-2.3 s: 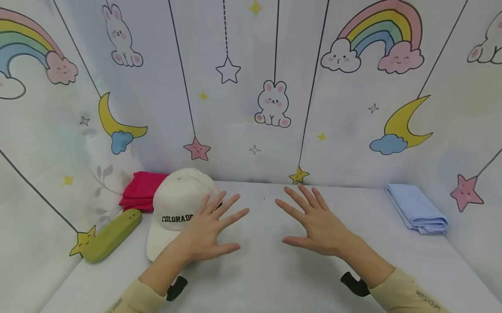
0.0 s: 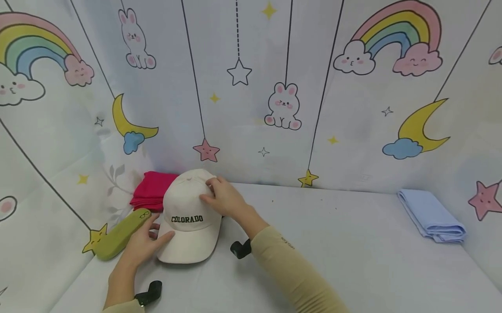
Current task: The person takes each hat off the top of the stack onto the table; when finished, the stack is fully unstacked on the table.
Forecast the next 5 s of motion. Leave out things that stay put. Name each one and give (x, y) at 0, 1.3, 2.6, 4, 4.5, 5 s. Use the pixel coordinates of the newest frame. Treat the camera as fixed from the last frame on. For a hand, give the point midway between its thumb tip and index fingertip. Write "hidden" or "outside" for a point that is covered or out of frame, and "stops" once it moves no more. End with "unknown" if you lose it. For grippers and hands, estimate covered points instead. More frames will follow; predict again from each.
white COLORADO cap: (191, 216) (192, 213) (242, 184) (262, 205) (261, 204) (257, 203)
left hand: (166, 225) (168, 225) (219, 194) (240, 212) (238, 211) (225, 202)
right hand: (205, 191) (205, 184) (261, 156) (279, 186) (275, 200) (272, 199)

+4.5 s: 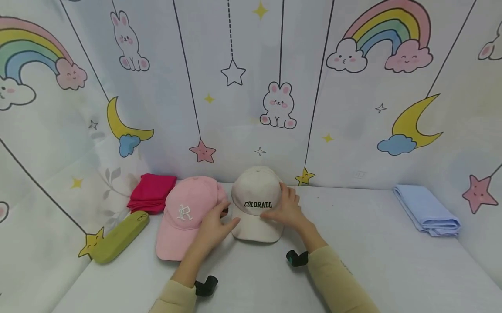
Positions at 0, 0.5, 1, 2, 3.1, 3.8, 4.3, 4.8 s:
pink cap with ornate R: (188, 217) (188, 217) (188, 217) (188, 217) (189, 217) (186, 213) (190, 200) (214, 183)
left hand: (235, 211) (221, 202) (194, 196) (164, 210) (164, 229) (164, 225) (166, 212) (189, 196)
right hand: (272, 199) (269, 199) (268, 196) (230, 173) (204, 195) (201, 186) (203, 172) (230, 157)

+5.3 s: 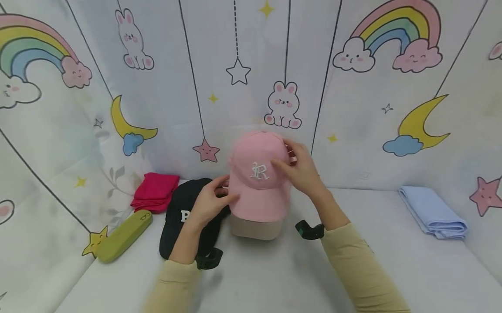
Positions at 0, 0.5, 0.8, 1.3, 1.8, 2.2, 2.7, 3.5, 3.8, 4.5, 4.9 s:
pink cap with ornate R: (260, 177) (299, 180) (315, 190) (319, 204) (320, 209) (323, 209) (326, 209) (327, 208) (329, 215) stops
left hand: (235, 186) (275, 188) (293, 199) (300, 212) (300, 216) (290, 208) (261, 211) (212, 198) (196, 199) (173, 202) (167, 212)
right hand: (277, 150) (318, 155) (336, 164) (342, 179) (340, 187) (337, 201) (334, 200) (333, 193) (319, 180) (252, 172) (222, 187)

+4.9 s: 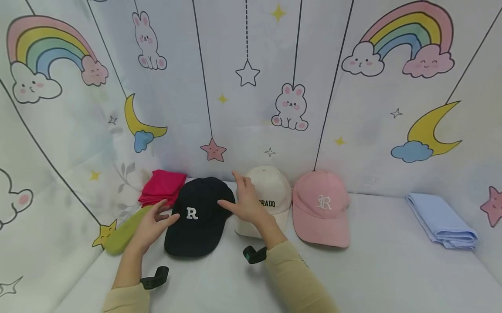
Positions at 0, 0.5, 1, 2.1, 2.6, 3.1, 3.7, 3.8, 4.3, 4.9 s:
black cap with white R: (198, 217) (197, 216) (196, 213) (213, 189) (252, 176) (298, 183) (350, 184) (357, 186) (385, 203) (388, 219)
left hand: (173, 208) (175, 222) (176, 217) (186, 191) (225, 177) (271, 184) (322, 183) (330, 185) (357, 198) (365, 219)
right hand: (227, 186) (215, 202) (215, 198) (234, 170) (275, 159) (323, 166) (378, 167) (387, 169) (418, 188) (422, 199)

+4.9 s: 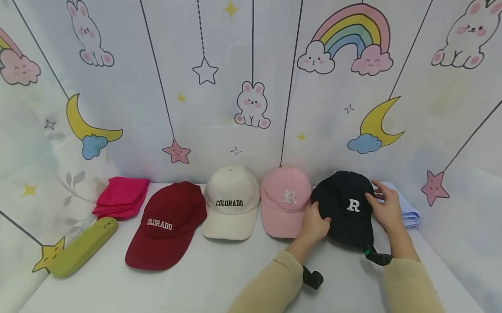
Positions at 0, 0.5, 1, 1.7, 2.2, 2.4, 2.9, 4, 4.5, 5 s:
left hand: (326, 210) (321, 215) (272, 216) (222, 212) (192, 208) (178, 208) (147, 209) (139, 226) stops
right hand: (374, 188) (366, 205) (361, 208) (358, 204) (356, 191) (344, 184) (299, 175) (202, 185) (187, 194) (182, 204)

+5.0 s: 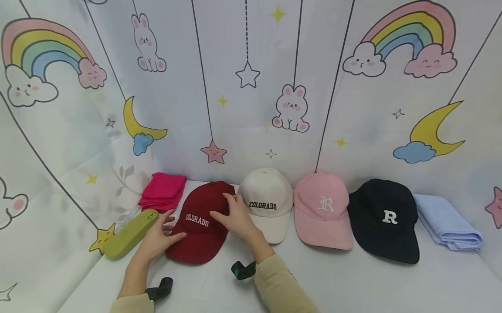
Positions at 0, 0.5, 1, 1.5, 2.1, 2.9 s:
dark red COLORADO cap: (202, 222) (197, 219) (202, 212) (206, 203) (210, 202) (211, 202)
left hand: (180, 223) (179, 224) (186, 220) (191, 210) (196, 211) (192, 205)
right hand: (218, 202) (211, 199) (213, 192) (216, 183) (221, 185) (235, 174)

